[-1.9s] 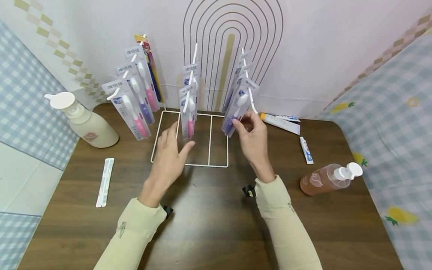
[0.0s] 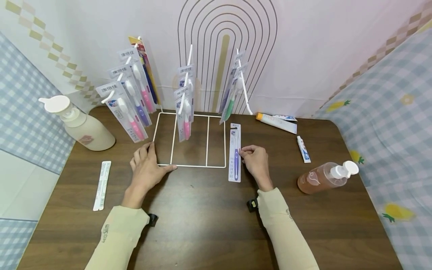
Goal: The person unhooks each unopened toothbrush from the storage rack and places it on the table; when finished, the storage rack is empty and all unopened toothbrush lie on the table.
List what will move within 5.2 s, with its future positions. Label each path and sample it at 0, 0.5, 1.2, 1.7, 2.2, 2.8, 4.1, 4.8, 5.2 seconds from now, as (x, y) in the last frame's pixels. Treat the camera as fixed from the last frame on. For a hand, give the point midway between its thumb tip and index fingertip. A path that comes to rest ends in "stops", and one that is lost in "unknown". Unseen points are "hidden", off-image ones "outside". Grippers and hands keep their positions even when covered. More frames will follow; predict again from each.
packaged green toothbrush: (232, 100) (232, 100) (246, 96) (253, 147) (250, 154) (253, 157) stops
packaged purple toothbrush: (229, 84) (229, 84) (229, 84) (229, 84) (229, 84) (229, 84) (257, 129) (256, 154) (256, 154)
right hand: (241, 151) (238, 112) (249, 105) (256, 143) (252, 149) (248, 127) (261, 122) (258, 145) (259, 145)

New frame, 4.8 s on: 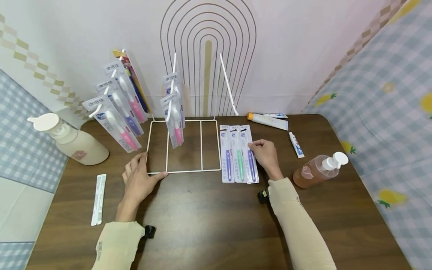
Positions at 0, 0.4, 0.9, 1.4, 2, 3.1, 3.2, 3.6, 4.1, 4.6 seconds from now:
packaged pink toothbrush: (173, 121) (173, 121) (173, 121) (173, 121) (175, 120) (225, 136) (236, 140) (254, 152) (259, 155) (259, 155)
right hand: (251, 144) (252, 145) (252, 143) (202, 127) (183, 125) (230, 131) (239, 133) (259, 142) (262, 145) (261, 145)

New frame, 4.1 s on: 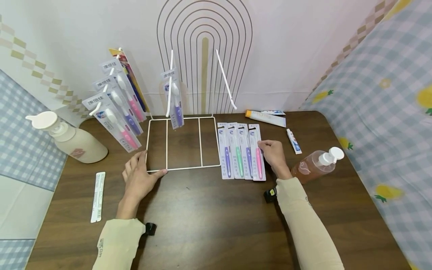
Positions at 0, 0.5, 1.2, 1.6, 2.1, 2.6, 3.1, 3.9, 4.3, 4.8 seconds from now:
packaged purple toothbrush: (174, 100) (174, 100) (174, 100) (174, 100) (177, 97) (208, 119) (259, 143) (266, 151) stops
right hand: (260, 143) (259, 142) (233, 127) (187, 100) (183, 101) (214, 117) (263, 135) (269, 143) (270, 143) (226, 149)

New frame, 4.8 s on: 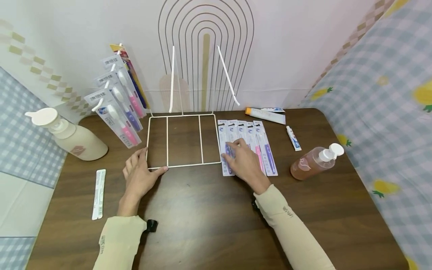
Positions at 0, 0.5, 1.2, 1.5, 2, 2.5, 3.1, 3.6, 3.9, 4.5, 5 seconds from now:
packaged pink toothbrush: (115, 119) (115, 119) (117, 121) (126, 121) (152, 134) (153, 163) (146, 168) (142, 169) (141, 170) stops
left hand: (158, 157) (155, 156) (124, 134) (133, 136) (154, 148) (152, 170) (146, 172) (142, 175) (139, 177) (124, 133) (117, 94)
right hand: (227, 147) (216, 154) stops

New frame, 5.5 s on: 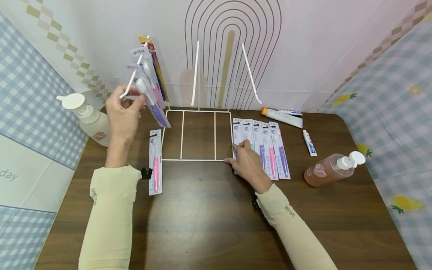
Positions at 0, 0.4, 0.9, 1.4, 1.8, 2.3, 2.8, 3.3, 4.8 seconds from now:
packaged purple toothbrush: (150, 99) (148, 99) (160, 109) (152, 155) (144, 164) (146, 165) stops
left hand: (143, 95) (142, 99) (155, 107) (149, 143) (142, 150) (145, 151) (146, 153) (145, 151) (151, 93)

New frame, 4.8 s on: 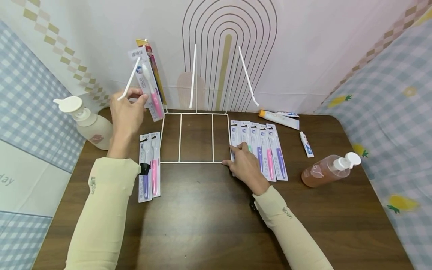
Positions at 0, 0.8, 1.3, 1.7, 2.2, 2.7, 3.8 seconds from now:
packaged pink toothbrush: (149, 84) (154, 127) (136, 162) (135, 169) stops
left hand: (149, 95) (151, 130) (133, 158) (132, 165) (131, 168) (132, 169) (148, 79)

